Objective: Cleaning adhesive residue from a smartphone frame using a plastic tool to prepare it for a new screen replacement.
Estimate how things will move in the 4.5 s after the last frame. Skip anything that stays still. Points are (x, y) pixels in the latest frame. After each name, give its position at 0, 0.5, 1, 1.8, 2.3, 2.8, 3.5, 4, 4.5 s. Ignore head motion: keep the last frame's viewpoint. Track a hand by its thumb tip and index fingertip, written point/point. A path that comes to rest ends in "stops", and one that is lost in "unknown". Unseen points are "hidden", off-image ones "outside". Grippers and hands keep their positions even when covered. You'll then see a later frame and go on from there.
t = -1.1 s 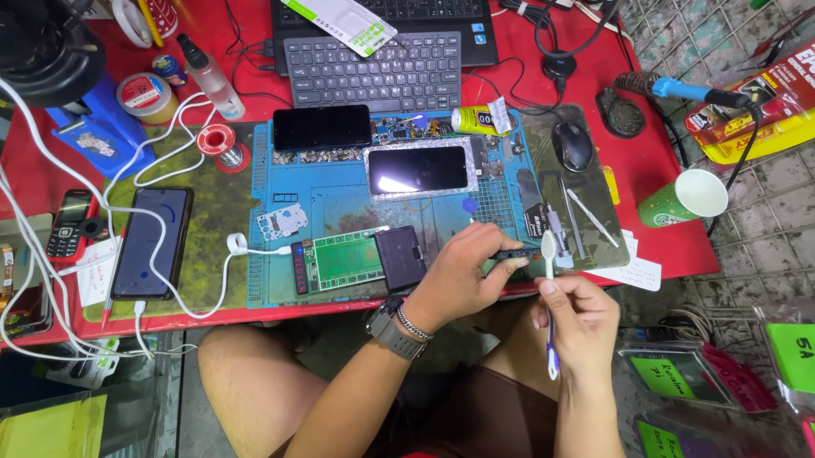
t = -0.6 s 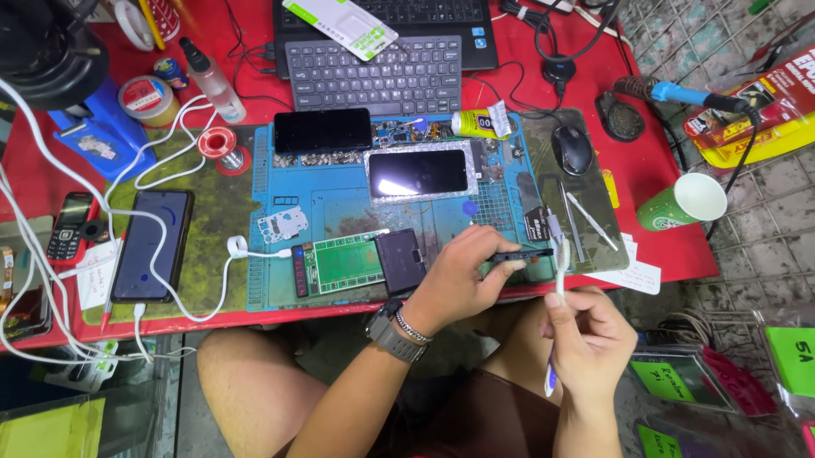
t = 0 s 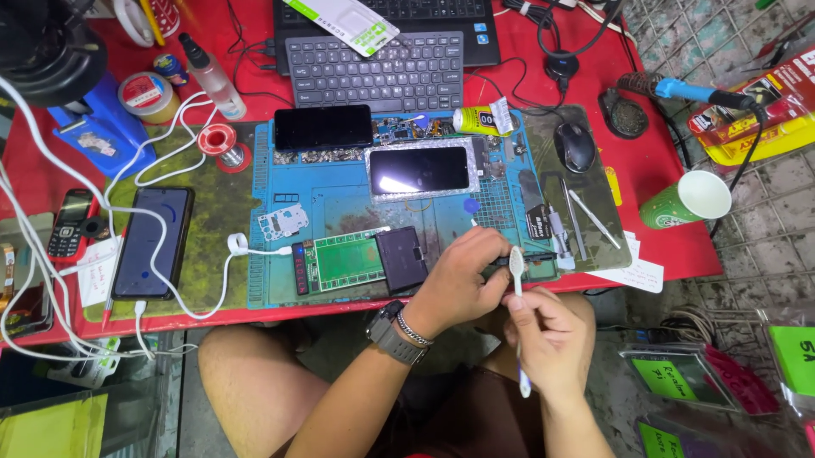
white and purple toothbrush: (520, 321) (521, 326) (518, 325) (522, 325) (535, 317) (565, 319) (535, 324) (565, 329) (546, 329)
black smartphone frame: (528, 258) (529, 260) (528, 259) (531, 262) (521, 267) (523, 262) (518, 267) (526, 270) (520, 273)
left hand: (500, 270)/(502, 266) (503, 268)/(512, 269) (500, 268)/(515, 264) (501, 271)/(512, 271) (518, 271)/(518, 265) (520, 271)/(519, 262) (516, 271)/(514, 269) (521, 277)/(519, 270) (519, 278)/(518, 271)
right hand: (514, 300)/(507, 303) (513, 306)/(504, 304) (510, 304)/(502, 314) (515, 303)/(503, 304) (532, 295)/(519, 301) (562, 293)/(546, 301) (526, 301)/(517, 302) (565, 307)/(547, 309) (552, 314)/(529, 313)

